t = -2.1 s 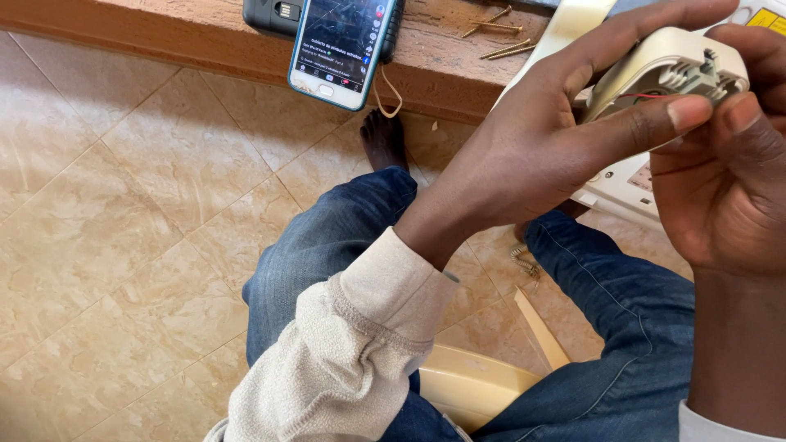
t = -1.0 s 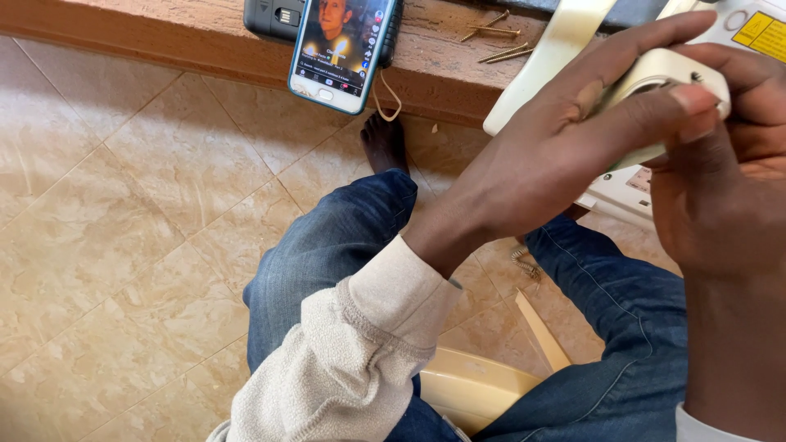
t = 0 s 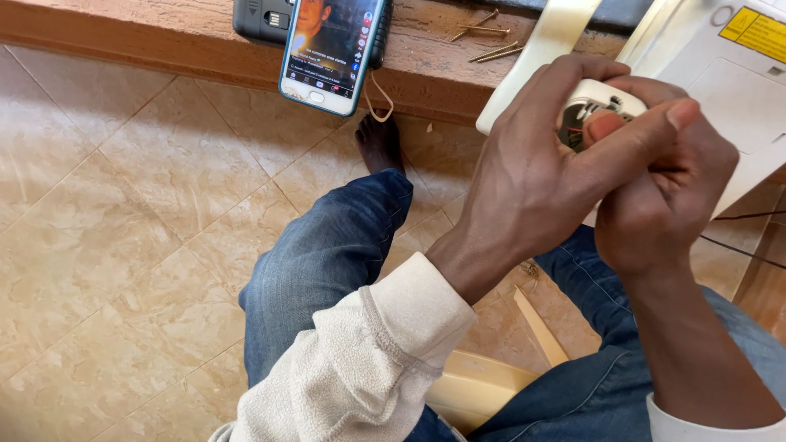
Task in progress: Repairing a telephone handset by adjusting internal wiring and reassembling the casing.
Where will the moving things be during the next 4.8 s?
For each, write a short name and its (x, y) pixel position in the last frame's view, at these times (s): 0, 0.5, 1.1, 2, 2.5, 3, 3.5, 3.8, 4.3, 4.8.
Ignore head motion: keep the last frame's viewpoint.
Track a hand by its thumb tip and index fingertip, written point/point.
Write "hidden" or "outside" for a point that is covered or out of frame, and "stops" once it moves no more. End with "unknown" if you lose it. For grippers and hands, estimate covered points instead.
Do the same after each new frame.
open cream handset shell with wiring: (596, 113) (584, 117) (584, 114) (613, 147) (524, 129) (515, 133) (556, 117) (551, 118) (560, 121) (552, 135)
small grey wired phone jack: hidden hidden hidden hidden (593, 109) (595, 117) (575, 123) (567, 125) (574, 122) (593, 131)
left hand: (661, 119)/(627, 78) (639, 121)/(624, 93) (636, 120)/(627, 99) (587, 51)/(655, 82) (575, 33)/(608, 85) (577, 31)/(602, 114) (547, 24)/(604, 104) (527, 30)/(594, 106) (534, 29)/(604, 96) (527, 13)/(600, 87)
right hand: (605, 115)/(597, 110) (605, 118)/(591, 109) (602, 115)/(594, 104) (634, 143)/(620, 102) (586, 122)/(607, 106) (586, 133)/(606, 125) (577, 131)/(595, 119) (570, 135)/(587, 135) (577, 132)/(595, 123) (603, 139)/(615, 128)

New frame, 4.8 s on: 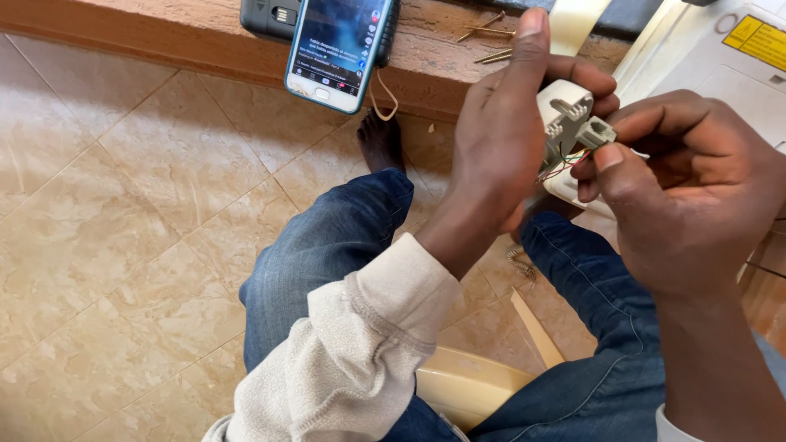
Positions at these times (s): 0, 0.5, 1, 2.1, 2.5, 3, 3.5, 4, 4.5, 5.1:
open cream handset shell with wiring: (556, 135) (555, 159) (557, 161) (547, 150) (546, 147) (548, 144) (555, 149) (560, 150) (559, 142) (564, 148)
small grey wired phone jack: (597, 133) (651, 138) (655, 140) (623, 153) (624, 161) (599, 143) (602, 152) (597, 151) (581, 139) (582, 137)
left hand: (536, 14)/(605, 89) (518, 12)/(608, 82) (504, 9)/(610, 84) (501, 4)/(595, 79) (500, 4)/(594, 80) (510, 3)/(593, 82) (514, 6)/(598, 75) (523, 10)/(609, 86) (547, 10)/(611, 104) (565, 13)/(621, 116)
right hand: (606, 141)/(618, 130) (660, 155)/(677, 135) (670, 159)/(675, 115) (632, 177)/(629, 124) (603, 189)/(660, 138) (585, 165)/(612, 119) (604, 170)/(627, 133) (584, 169)/(627, 141) (569, 149)/(615, 136) (568, 143)/(611, 133)

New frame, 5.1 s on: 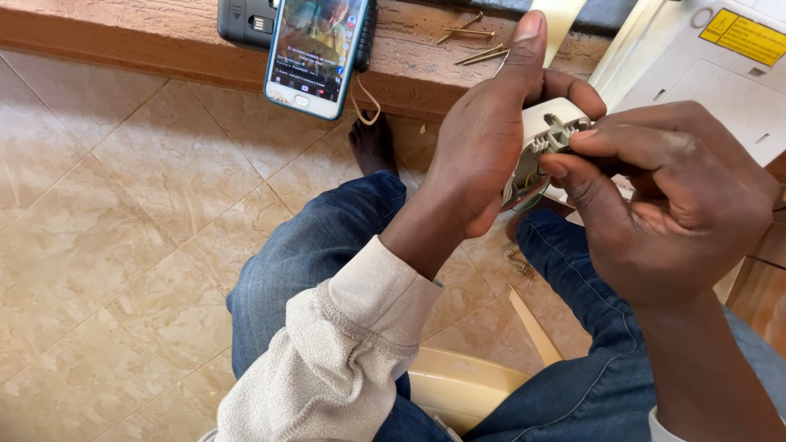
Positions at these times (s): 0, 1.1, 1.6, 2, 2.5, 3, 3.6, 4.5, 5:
open cream handset shell with wiring: (538, 150) (537, 166) (533, 162) (533, 154) (529, 152) (528, 155) (526, 158) (534, 160) (552, 160)
small grey wired phone jack: (558, 138) (550, 145) (551, 146) (554, 140) (572, 153) (573, 149) (577, 149) (553, 141) (564, 132)
left hand: (530, 15)/(594, 116) (559, 25)/(591, 142) (537, 19)/(588, 125) (536, 15)/(581, 118) (519, 11)/(580, 98) (516, 6)/(582, 97) (502, 7)/(574, 89) (547, 19)/(593, 120) (604, 44)/(606, 116)
right hand: (544, 144)/(586, 133) (550, 141)/(569, 134) (557, 149)/(568, 126) (546, 149)/(571, 128) (577, 162)/(601, 133) (576, 160)/(604, 128) (575, 163)/(609, 132) (542, 149)/(570, 133) (558, 123)/(579, 118)

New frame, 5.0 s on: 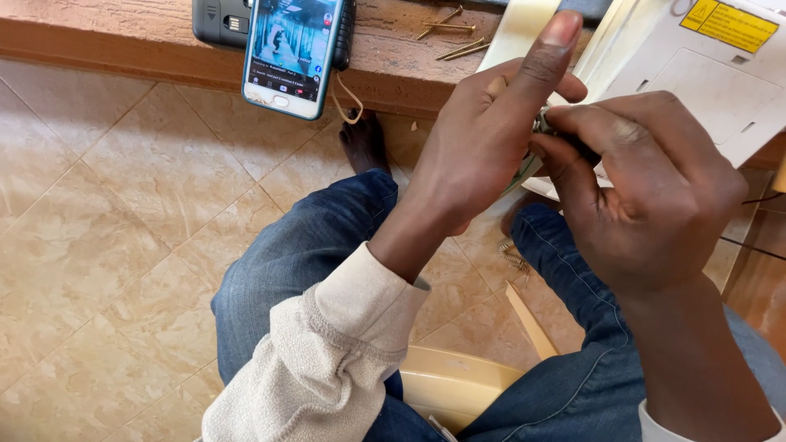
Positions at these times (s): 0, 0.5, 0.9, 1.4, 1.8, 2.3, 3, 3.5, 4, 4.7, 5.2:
open cream handset shell with wiring: (528, 153) (519, 166) (531, 160) (558, 118) (557, 153) (566, 130) (567, 127) (562, 129) (541, 163) (575, 116) (585, 124)
small grey wired phone jack: (543, 124) (535, 125) (549, 124) (596, 116) (612, 111) hidden hidden hidden (594, 95) (604, 104) (610, 114)
left hand: (571, 31)/(584, 107) (543, 22)/(580, 118) (579, 40)/(566, 125) (603, 136)/(612, 88) (594, 90)/(627, 91) (596, 101)/(620, 75) (585, 103)/(623, 55) (588, 108)/(620, 62) (581, 71)/(626, 42) (602, 111)/(644, 24) (603, 137)/(666, 36)
right hand: (537, 115)/(558, 109) (531, 123)/(553, 111) (539, 116)/(574, 111) (594, 128)/(638, 97) (592, 138)/(629, 88) (610, 101)/(622, 77) (602, 98)/(599, 79) (598, 105)/(595, 93) (612, 99)/(629, 66) (621, 106)/(631, 75) (633, 122)/(628, 70)

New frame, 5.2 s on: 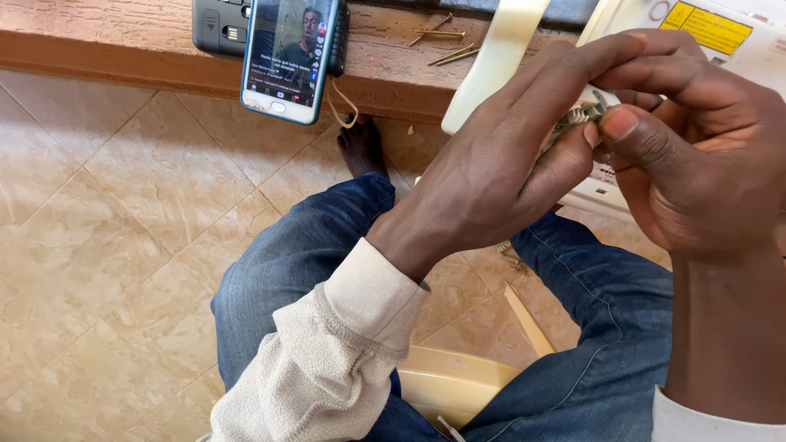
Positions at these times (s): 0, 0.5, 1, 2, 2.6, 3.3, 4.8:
open cream handset shell with wiring: (567, 123) (584, 131) (567, 132) (548, 134) (548, 127) (549, 132) (539, 112)
small grey wired phone jack: (593, 113) (598, 129) (586, 137) (565, 133) (564, 121) (564, 126) (572, 93)
left hand: (585, 135)/(639, 38) (581, 155)/(648, 61) (627, 167)/(632, 34) (630, 193)/(629, 47) (625, 150)/(608, 55) (616, 152)/(619, 65) (559, 92)/(581, 32)
right hand: (615, 121)/(610, 71) (612, 133)/(614, 88) (606, 178)/(583, 80) (581, 128)/(554, 95) (569, 129)/(549, 80) (579, 132)/(559, 96) (574, 108)/(575, 57)

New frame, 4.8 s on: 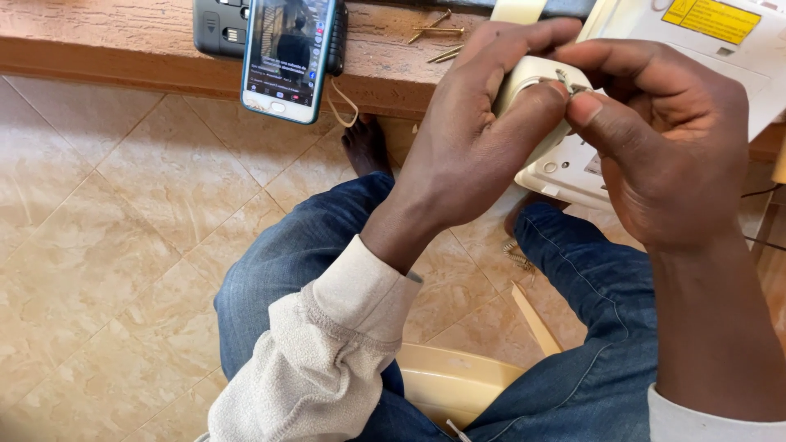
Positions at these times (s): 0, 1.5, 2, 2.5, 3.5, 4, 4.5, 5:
open cream handset shell with wiring: (537, 108) (528, 134) (519, 121) (519, 122) (413, 79) (395, 101) (447, 95) (359, 79)
small grey wired phone jack: (570, 87) (540, 66) (527, 56) (525, 59) hidden hidden outside hidden
left hand: (555, 87)/(578, 26) (534, 69)/(582, 43) (518, 61)/(567, 35) (518, 65)/(564, 37) outside outside outside outside
right hand: (572, 103)/(574, 51) outside outside outside outside (394, 182)/(403, 112) (470, 113)/(454, 135) (481, 74)/(515, 52)

